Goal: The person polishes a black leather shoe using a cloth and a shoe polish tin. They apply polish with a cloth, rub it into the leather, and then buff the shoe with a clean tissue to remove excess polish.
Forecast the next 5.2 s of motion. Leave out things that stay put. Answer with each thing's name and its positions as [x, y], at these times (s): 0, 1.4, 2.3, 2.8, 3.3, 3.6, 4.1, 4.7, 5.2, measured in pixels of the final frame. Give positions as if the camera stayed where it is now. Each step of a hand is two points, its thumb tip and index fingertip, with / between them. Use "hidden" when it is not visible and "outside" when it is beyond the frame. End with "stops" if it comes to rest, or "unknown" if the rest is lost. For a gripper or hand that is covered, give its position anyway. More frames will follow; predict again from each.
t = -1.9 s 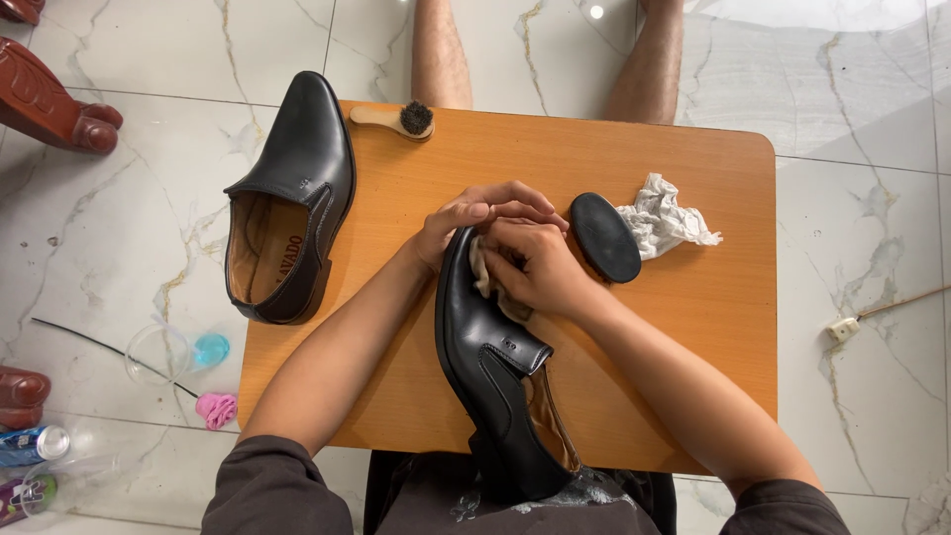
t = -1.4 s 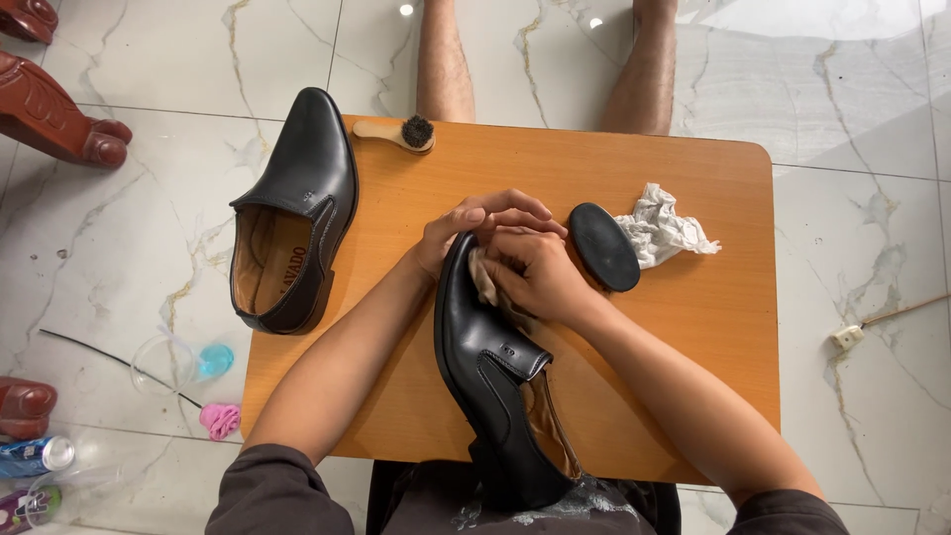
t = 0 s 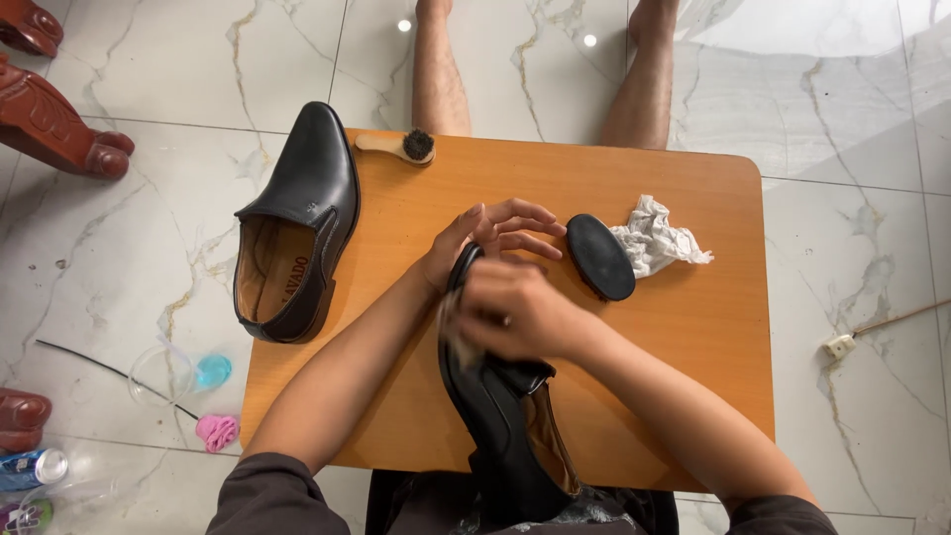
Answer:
black leather loafer: [495, 389] [478, 362] [506, 345] [516, 390] [519, 389] [519, 389] [511, 384] [473, 396] [471, 379]
brown polishing cloth: [461, 330] [552, 324] [577, 373] [652, 283] [660, 179] [663, 198] stops
crumpled white tissue: [655, 241] [655, 241] [655, 241] [655, 241] [655, 241] [620, 239] [623, 262] [460, 345] [471, 268]
left hand: [473, 205]/[546, 219] [518, 241]/[518, 249] [513, 282]/[519, 261] [504, 277]/[519, 253] [505, 279]/[526, 258] [513, 279]/[525, 258] [505, 279]/[530, 229] [477, 261]/[490, 225] [471, 237]/[492, 212]
right hand: [456, 322]/[470, 323] [493, 423]/[497, 406] [503, 433]/[506, 416] [758, 280]/[762, 282] [669, 259]/[672, 250] [641, 261]/[635, 222] [655, 253]/[657, 245] [458, 353]/[469, 348] [478, 267]/[481, 265]

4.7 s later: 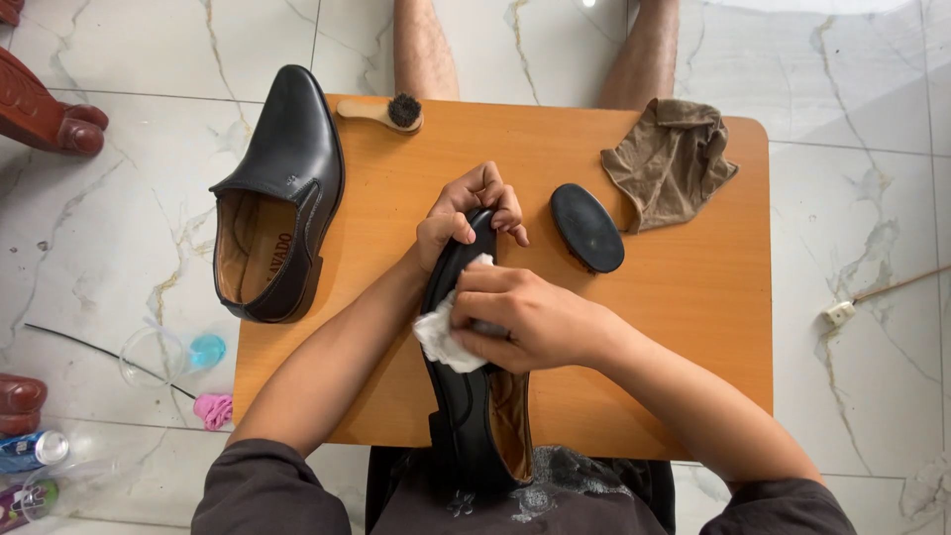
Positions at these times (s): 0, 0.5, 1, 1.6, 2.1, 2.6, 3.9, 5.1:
black leather loafer: [470, 379] [468, 361] [476, 369] [475, 374] [488, 399] [471, 323] [478, 365] [505, 368]
crumpled white tissue: [449, 330] [460, 245] [462, 237] [445, 330] [443, 342] [420, 405] [460, 208] [479, 233]
left hand: [472, 240]/[485, 202] [466, 215]/[487, 188] [452, 197]/[511, 154] [465, 184]/[493, 208] [486, 196]/[487, 221] [489, 193]/[488, 219] [430, 187]/[489, 176] [455, 216]/[501, 159]
right hand: [453, 336]/[465, 331] [473, 247]/[476, 244] [471, 241]/[476, 244] [446, 317]/[485, 330] [441, 333]/[476, 344] [423, 392]/[448, 386] [480, 227]/[489, 228] [465, 256]/[490, 250]

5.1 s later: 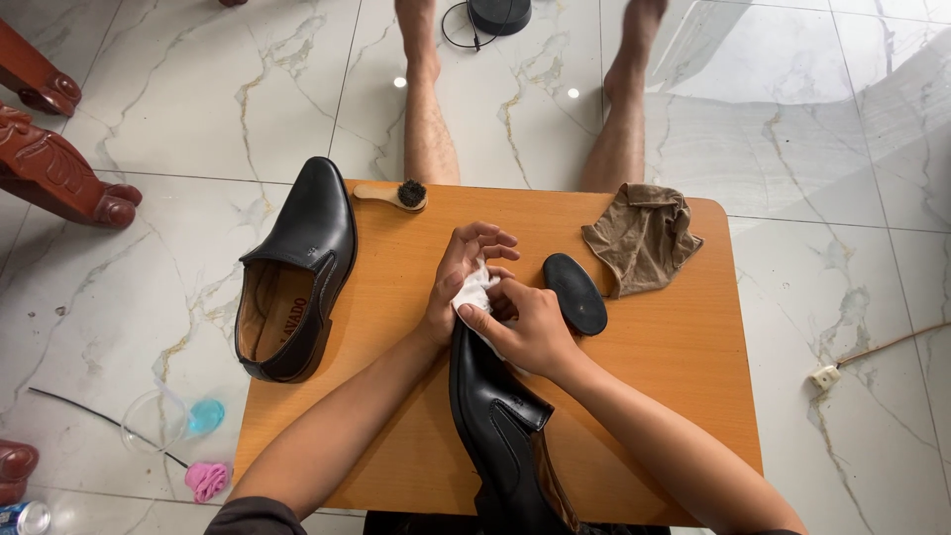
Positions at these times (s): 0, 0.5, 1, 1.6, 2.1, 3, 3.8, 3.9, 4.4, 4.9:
black leather loafer: [499, 418] [496, 416] [492, 415] [492, 441] [501, 439] [505, 423] stops
crumpled white tissue: [475, 296] [488, 323] [492, 338] [483, 394] [486, 384] [488, 308] [478, 298] [475, 307] [485, 340] [489, 310]
left hand: [454, 278]/[494, 228] [455, 280]/[493, 227] [462, 282]/[504, 233] [475, 272]/[507, 234] [477, 275]/[510, 239] [477, 267]/[509, 236] [457, 270]/[496, 231] [459, 267]/[497, 232] [479, 267]/[477, 265] [488, 283]/[481, 281]
right hand: [463, 313]/[485, 307] [466, 331]/[498, 344] [468, 370]/[515, 362] [470, 449]/[494, 377] [477, 404]/[535, 395] [477, 319]/[521, 302] [482, 320]/[495, 326] [481, 329]/[498, 342] [475, 376]/[501, 365] [469, 343]/[491, 340]

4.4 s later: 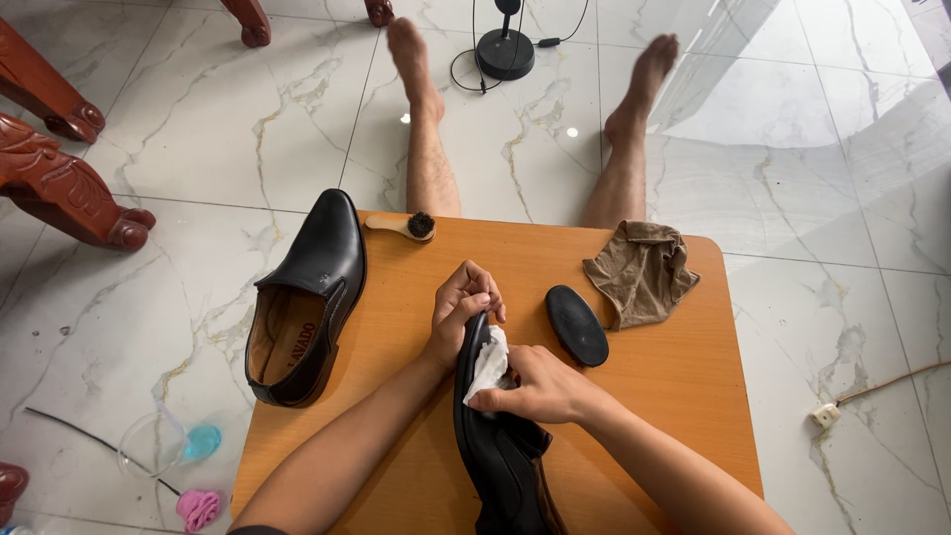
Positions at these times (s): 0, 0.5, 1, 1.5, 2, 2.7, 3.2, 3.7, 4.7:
black leather loafer: [498, 444] [500, 450] [505, 447] [515, 443] [513, 445] [511, 439] [515, 434] [515, 438] [512, 444]
crumpled white tissue: [489, 367] [492, 338] [505, 331] [513, 314] stops
left hand: [485, 296]/[482, 294] [492, 312]/[485, 310] [497, 308]/[490, 306] [502, 311]/[507, 292] [500, 313]/[531, 277] [498, 297]/[518, 273] [494, 292]/[520, 272] [491, 290]/[519, 274] [490, 300]/[520, 275]
right hand: [478, 402]/[504, 393] [472, 370]/[494, 368] [482, 351]/[502, 372] [490, 337]/[496, 346] [494, 323]/[504, 338] [494, 325]/[490, 331] [499, 329]/[499, 337] [488, 328]/[492, 338] [493, 334]/[499, 352]

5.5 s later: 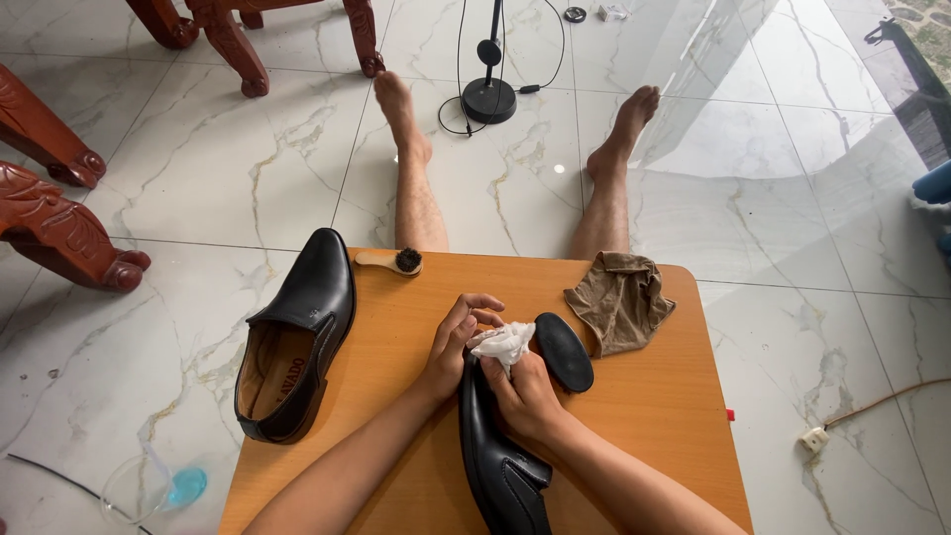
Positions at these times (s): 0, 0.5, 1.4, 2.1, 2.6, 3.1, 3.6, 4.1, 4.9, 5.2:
crumpled white tissue: [504, 343] [486, 357] [503, 350] [494, 357] [495, 360] [493, 360] [500, 355] [505, 347] [498, 356] [511, 344]
right hand: [487, 360]/[480, 357] [473, 376]/[469, 365] [472, 364]/[483, 372] [468, 374]/[480, 376] [466, 374]/[480, 378] [467, 378]/[484, 384] [477, 368]/[492, 379] [494, 360]/[488, 375] [492, 365]/[490, 392] [502, 355]/[503, 383]

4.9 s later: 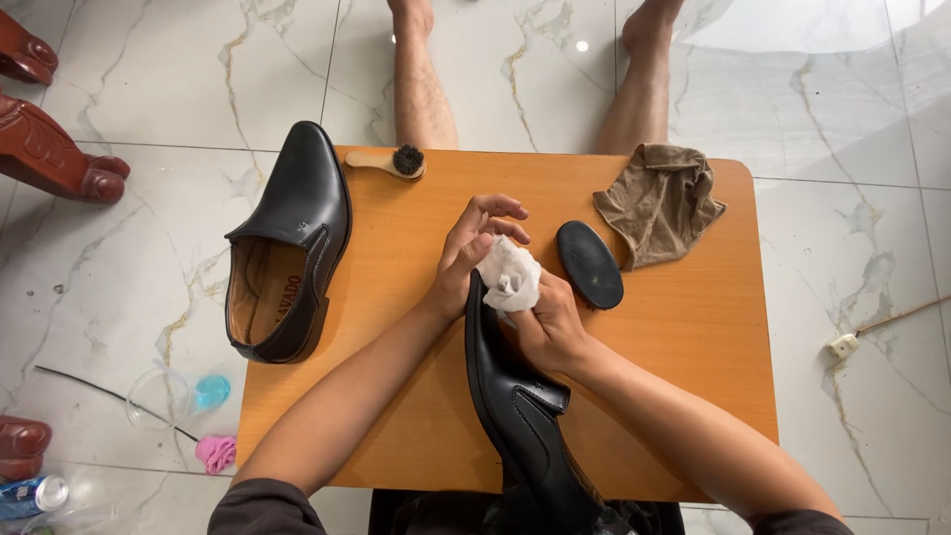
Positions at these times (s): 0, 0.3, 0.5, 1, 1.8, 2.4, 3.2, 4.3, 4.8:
crumpled white tissue: [508, 275] [524, 261] [526, 257] [540, 248] [531, 311] [521, 333] [504, 304] [521, 274] [523, 279]
left hand: [486, 237]/[515, 203] [488, 228]/[492, 221] [491, 224]/[476, 263] [491, 277]/[497, 252] [479, 290]/[489, 268] [478, 303]/[481, 280] [477, 299]/[489, 276] [510, 294]/[508, 266] [510, 296]/[505, 271]
right hand: [501, 285]/[501, 314] [513, 274]/[515, 303] [514, 272]/[511, 294] [528, 262]/[529, 288] [530, 328]/[536, 343] [534, 347]/[525, 358] [530, 376]/[501, 314] [516, 315]/[516, 280] [515, 315]/[511, 294]

